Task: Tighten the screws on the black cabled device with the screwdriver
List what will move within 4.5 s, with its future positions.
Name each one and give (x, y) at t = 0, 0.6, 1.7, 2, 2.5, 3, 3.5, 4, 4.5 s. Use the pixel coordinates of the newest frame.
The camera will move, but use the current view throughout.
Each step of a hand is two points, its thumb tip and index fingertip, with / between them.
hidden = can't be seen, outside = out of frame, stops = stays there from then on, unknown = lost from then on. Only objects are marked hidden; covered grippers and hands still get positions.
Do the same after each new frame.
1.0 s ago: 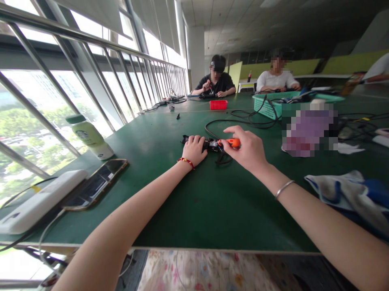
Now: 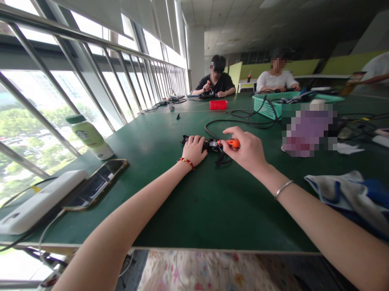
orange and black screwdriver: (229, 144) (228, 144) (228, 143) (225, 142) (225, 141) (222, 146) (222, 148) (223, 149) (224, 144)
right hand: (224, 143)/(224, 136) (223, 142)/(224, 136) (222, 144)/(222, 135) (224, 145)/(220, 137) (225, 145)/(220, 133) (218, 149)/(218, 142) (218, 151)/(216, 145) (217, 150)/(217, 146) (221, 146)/(219, 135)

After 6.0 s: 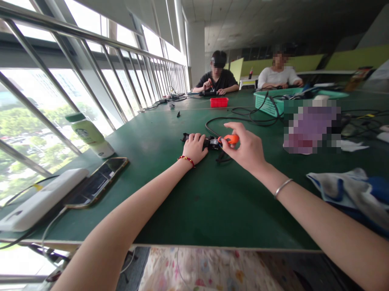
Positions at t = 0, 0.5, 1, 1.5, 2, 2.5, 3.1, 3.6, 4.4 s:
orange and black screwdriver: (229, 140) (228, 141) (228, 142) (226, 138) (227, 144) (225, 142) (225, 145) (224, 146) (221, 152)
right hand: (226, 141)/(224, 128) (224, 141)/(225, 130) (224, 142)/(224, 132) (226, 142)/(222, 129) (222, 144)/(222, 137) (223, 145)/(221, 142) (221, 147)/(220, 145) (219, 149)/(219, 147) (216, 153)/(216, 150)

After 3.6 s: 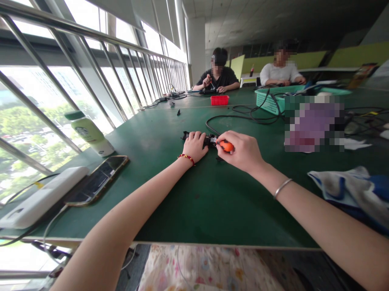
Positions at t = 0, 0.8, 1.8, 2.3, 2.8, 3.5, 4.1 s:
orange and black screwdriver: (224, 145) (221, 150) (219, 145) (227, 137) stops
right hand: (219, 147)/(219, 145) (216, 152)/(216, 148) (218, 150)/(213, 140) (225, 140)/(224, 125) (226, 139)/(225, 125) (223, 138)/(224, 130) (225, 139)/(225, 125)

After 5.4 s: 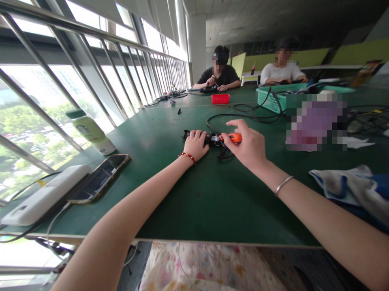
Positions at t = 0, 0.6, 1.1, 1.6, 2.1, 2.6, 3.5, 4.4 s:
orange and black screwdriver: (231, 138) (232, 129) (232, 139) (243, 134) (241, 135) (241, 130) (233, 125) (234, 123)
right hand: (224, 135)/(228, 126) (231, 135)/(231, 117) (226, 138)/(225, 138) (238, 131)/(237, 136) (236, 132)/(236, 132) (235, 130)/(237, 120) (235, 109)/(239, 118) (231, 120)/(231, 117)

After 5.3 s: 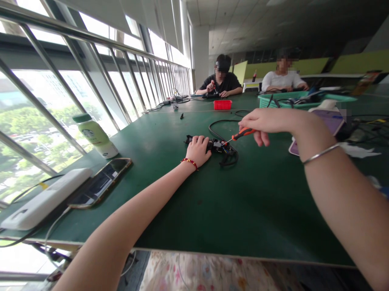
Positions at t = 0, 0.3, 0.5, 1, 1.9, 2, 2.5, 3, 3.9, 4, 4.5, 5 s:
right hand: (235, 128)/(238, 135) (242, 135)/(237, 128) (235, 131)/(241, 136) (233, 132)/(236, 131) (238, 135)/(234, 131) (235, 133)/(235, 132) (240, 134)/(233, 125) (236, 131)/(235, 130) (232, 131)/(233, 133) (231, 129)/(234, 134) (236, 133)/(233, 127) (233, 128)/(233, 129)

